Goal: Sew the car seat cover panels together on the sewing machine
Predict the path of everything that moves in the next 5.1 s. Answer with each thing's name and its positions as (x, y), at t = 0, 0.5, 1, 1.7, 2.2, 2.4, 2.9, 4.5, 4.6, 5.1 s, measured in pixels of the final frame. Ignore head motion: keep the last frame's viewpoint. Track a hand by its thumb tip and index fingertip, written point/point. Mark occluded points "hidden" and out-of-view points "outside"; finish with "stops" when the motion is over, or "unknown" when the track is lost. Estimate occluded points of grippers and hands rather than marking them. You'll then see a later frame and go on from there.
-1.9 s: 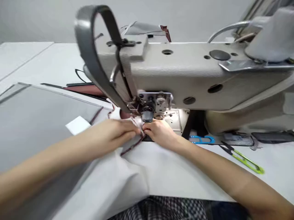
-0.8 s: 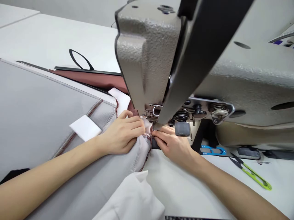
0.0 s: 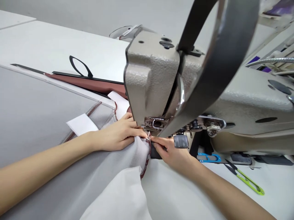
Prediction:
grey and maroon car seat cover: (64, 131) (56, 125) (17, 137) (26, 144) (47, 140) (43, 140) (34, 142) (34, 141) (32, 141) (34, 128)
left hand: (135, 134)/(148, 140) (131, 126)/(145, 132) (27, 142)/(28, 122) (148, 142)/(149, 136) (146, 141)/(149, 135) (147, 142)/(148, 138) (146, 140)/(146, 141) unknown
right hand: (157, 142)/(150, 141) (156, 141)/(150, 136) (156, 140)/(150, 133) (159, 151)/(152, 144) (114, 190)/(128, 153) (117, 193)/(127, 158) (158, 141)/(150, 134) (110, 196)/(111, 171) (119, 192)/(117, 174) (154, 144)/(148, 137)

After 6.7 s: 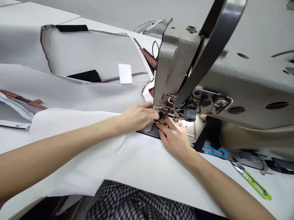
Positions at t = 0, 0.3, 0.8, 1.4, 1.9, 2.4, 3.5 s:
grey and maroon car seat cover: (78, 95) (79, 95) (11, 74) outside outside outside outside
left hand: (155, 118)/(154, 121) (154, 118)/(156, 113) (72, 89)/(69, 98) outside (39, 155)/(40, 160) outside unknown
right hand: (162, 128)/(156, 124) (161, 129)/(155, 127) (140, 147)/(128, 138) (66, 152)/(63, 146) (68, 167)/(66, 146) (2, 156)/(24, 165) outside

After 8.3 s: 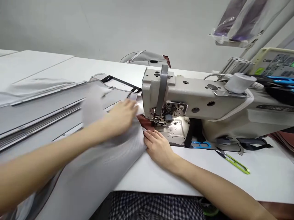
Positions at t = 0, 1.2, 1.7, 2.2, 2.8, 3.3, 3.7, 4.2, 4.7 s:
grey and maroon car seat cover: (69, 137) (98, 118) (81, 120) (78, 123) (77, 135) (80, 132) (84, 132) (84, 138) (78, 142)
curved maroon panel with white backing: hidden (103, 113) (100, 118) (103, 119) (115, 123) (114, 121) (116, 120) (115, 119) (113, 124)
right hand: (146, 145)/(142, 138) (134, 139)/(132, 138) (133, 139)/(130, 134) (139, 139)/(135, 136) (150, 140)/(145, 138) (148, 141)/(145, 137) (151, 145)/(147, 142) (153, 142)/(150, 142) (154, 139)/(151, 139)

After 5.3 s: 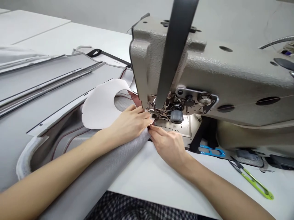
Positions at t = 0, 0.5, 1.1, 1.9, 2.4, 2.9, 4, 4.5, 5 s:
grey and maroon car seat cover: (64, 116) (51, 125) (56, 123) (57, 122) (60, 121) (53, 131) (56, 116) (74, 90) (26, 100)
curved maroon panel with white backing: (103, 104) (104, 106) (102, 108) (102, 110) (100, 109) (101, 114) (114, 101) (123, 102) (127, 104)
left hand: (146, 122)/(146, 125) (147, 117)/(149, 121) (147, 123)/(151, 125) (147, 113)/(148, 117) (149, 122)/(152, 124) (144, 122)/(151, 119) (147, 121)/(154, 124) (148, 120)/(146, 126) (132, 103)/(137, 109)
right hand: (154, 133)/(150, 131) (155, 132)/(151, 131) (173, 116)/(167, 129) (154, 134)/(152, 135) (156, 132)/(153, 132) (156, 133)/(151, 133) (157, 131)/(150, 128) (155, 132)/(149, 127) (152, 136)/(147, 129)

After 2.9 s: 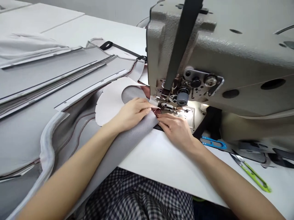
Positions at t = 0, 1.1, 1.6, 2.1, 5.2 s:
grey and maroon car seat cover: (73, 107) (76, 96) (90, 74) (55, 77) outside
curved maroon panel with white backing: (112, 100) (123, 89) (131, 91) (136, 91) (138, 122)
left hand: (151, 109)/(157, 108) (153, 108)/(159, 113) (154, 109)/(151, 114) (141, 89)/(145, 96) (125, 92)/(127, 93)
right hand: (160, 121)/(155, 121) (162, 120)/(155, 117) (160, 121)/(154, 116) (157, 123)/(152, 116) (60, 212)/(56, 199)

